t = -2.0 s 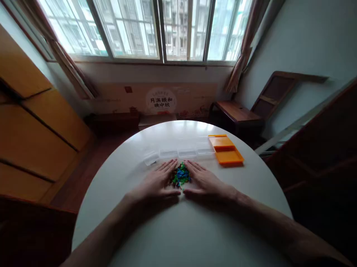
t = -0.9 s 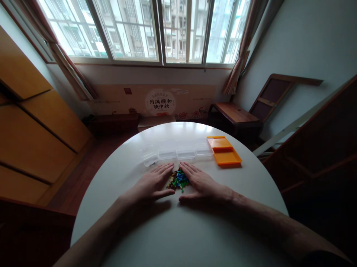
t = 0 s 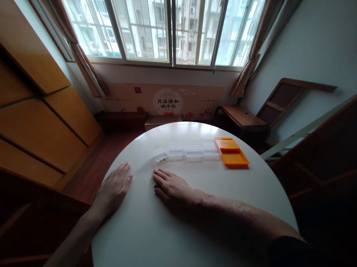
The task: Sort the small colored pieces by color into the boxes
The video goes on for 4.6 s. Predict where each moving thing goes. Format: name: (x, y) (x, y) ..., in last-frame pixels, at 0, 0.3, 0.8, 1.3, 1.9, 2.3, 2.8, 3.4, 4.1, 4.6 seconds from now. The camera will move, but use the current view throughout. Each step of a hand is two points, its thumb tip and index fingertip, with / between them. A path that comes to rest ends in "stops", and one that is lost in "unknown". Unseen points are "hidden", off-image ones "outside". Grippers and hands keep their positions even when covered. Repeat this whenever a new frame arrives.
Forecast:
pile of small colored pieces: (158, 186) (141, 195) (154, 187) stops
left hand: (131, 176)/(131, 165) (129, 177)/(129, 166) (129, 177)/(130, 167) (188, 179)/(189, 165) (201, 184)/(198, 164) (201, 183)/(197, 165) (203, 188)/(198, 165) (203, 188)/(199, 165) (204, 188)/(199, 165) (198, 193)/(202, 172)
right hand: (155, 192)/(151, 176) (139, 201)/(136, 184) (160, 191)/(154, 176) (212, 180)/(206, 162) (203, 182)/(201, 163) (203, 182)/(200, 163) unknown

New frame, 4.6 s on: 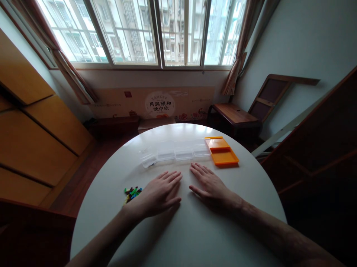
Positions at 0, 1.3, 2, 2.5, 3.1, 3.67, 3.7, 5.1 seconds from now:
pile of small colored pieces: (133, 195) (160, 195) (183, 183) (178, 181) (178, 180) (180, 178) stops
left hand: (182, 200)/(187, 176) (167, 203)/(170, 175) (191, 189)/(192, 168) (175, 198)/(181, 165) (176, 189)/(174, 173) (177, 183)/(175, 176) (177, 183)/(175, 176) (176, 179)/(175, 177)
right hand: (190, 188)/(188, 168) (190, 189)/(189, 169) (191, 187)/(188, 168) (188, 193)/(186, 168) (181, 194)/(177, 171) (182, 188)/(180, 174) (182, 187)/(180, 174) (183, 177)/(181, 173)

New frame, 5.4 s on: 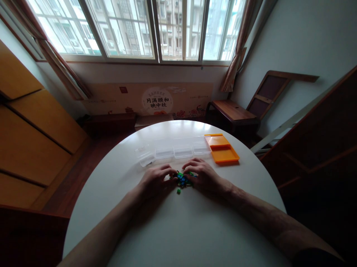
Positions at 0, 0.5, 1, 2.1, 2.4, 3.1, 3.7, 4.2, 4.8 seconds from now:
small green piece: hidden hidden (190, 163) (213, 149) (214, 150) (216, 153) stops
small green piece: hidden hidden hidden hidden hidden (173, 171) (187, 171) (217, 148) (215, 149)
left hand: (176, 179)/(176, 176) (177, 178)/(176, 176) (177, 178)/(176, 176) (178, 180)/(180, 179) (176, 179)/(177, 178) (175, 171)/(176, 171) (182, 175)/(183, 174) (176, 185)/(174, 186) (179, 188)/(179, 190)
right hand: (185, 176)/(182, 175) (185, 177)/(181, 175) (193, 164)/(192, 164) (214, 149)/(215, 152) (203, 158)/(204, 161) (195, 166)/(195, 168) (190, 173)/(191, 175) (217, 148)/(221, 151) (205, 154)/(210, 159)

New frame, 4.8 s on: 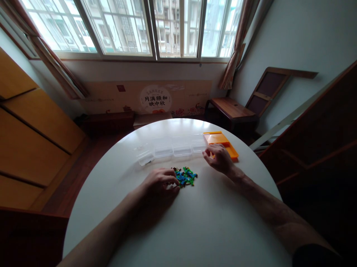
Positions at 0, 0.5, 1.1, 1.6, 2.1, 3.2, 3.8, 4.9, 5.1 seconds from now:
small green piece: (178, 186) (183, 172) (196, 159) (215, 146) hidden hidden hidden hidden hidden
small dark green piece: hidden hidden hidden hidden (195, 173) (198, 163) hidden (232, 150) (232, 150)
left hand: (178, 187)/(179, 188) (182, 176)/(181, 177) (177, 174)/(176, 176) (172, 173)/(172, 174) (174, 173)/(175, 172) (173, 174)/(175, 174) (171, 174)/(174, 173) (168, 178)/(169, 176) (169, 178)/(169, 177)
right hand: (204, 152)/(209, 157) (186, 181)/(186, 174) (198, 160)/(198, 161) (215, 145)/(219, 147) (195, 177)/(197, 175) (198, 164)/(199, 163) (212, 149)/(211, 149) (192, 174)/(189, 174) (191, 175)/(190, 176)

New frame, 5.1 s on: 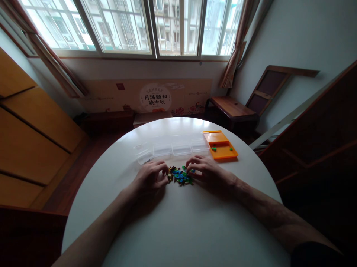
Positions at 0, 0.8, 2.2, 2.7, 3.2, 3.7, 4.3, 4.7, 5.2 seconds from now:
small green piece: hidden hidden hidden (170, 169) (182, 173) (204, 151) (221, 149) stops
left hand: (166, 177)/(166, 176) (166, 174)/(167, 174) (168, 173)/(173, 171) (169, 173)/(170, 172) (181, 176)/(180, 176) (169, 171)/(171, 173) stops
right hand: (189, 175)/(188, 175) (189, 176)/(188, 176) (205, 149)/(202, 150) (216, 143)/(212, 144) (183, 178)/(184, 174) (204, 151)/(206, 153) (193, 181)/(191, 178) (192, 178)/(190, 179) (191, 176)/(189, 179)

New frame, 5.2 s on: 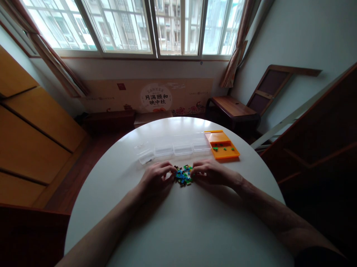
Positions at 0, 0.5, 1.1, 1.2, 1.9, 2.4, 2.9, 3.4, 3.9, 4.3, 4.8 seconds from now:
left hand: (174, 173)/(176, 175) (173, 175)/(175, 177) (172, 175)/(174, 178) (173, 175)/(175, 177) (174, 174)/(176, 176) (174, 175)/(175, 177) (173, 176)/(174, 178) (174, 174)/(176, 177) (173, 175)/(175, 178) (174, 175)/(175, 177) (180, 183)/(178, 181)
right hand: (194, 176)/(192, 179) (205, 154)/(203, 155) (211, 152)/(208, 153) (205, 161)/(203, 162) (196, 175)/(194, 177) (200, 160)/(200, 161) (215, 146)/(214, 147) (198, 176)/(196, 177) (209, 151)/(209, 152) (213, 151)/(211, 151) (193, 177)/(191, 176)

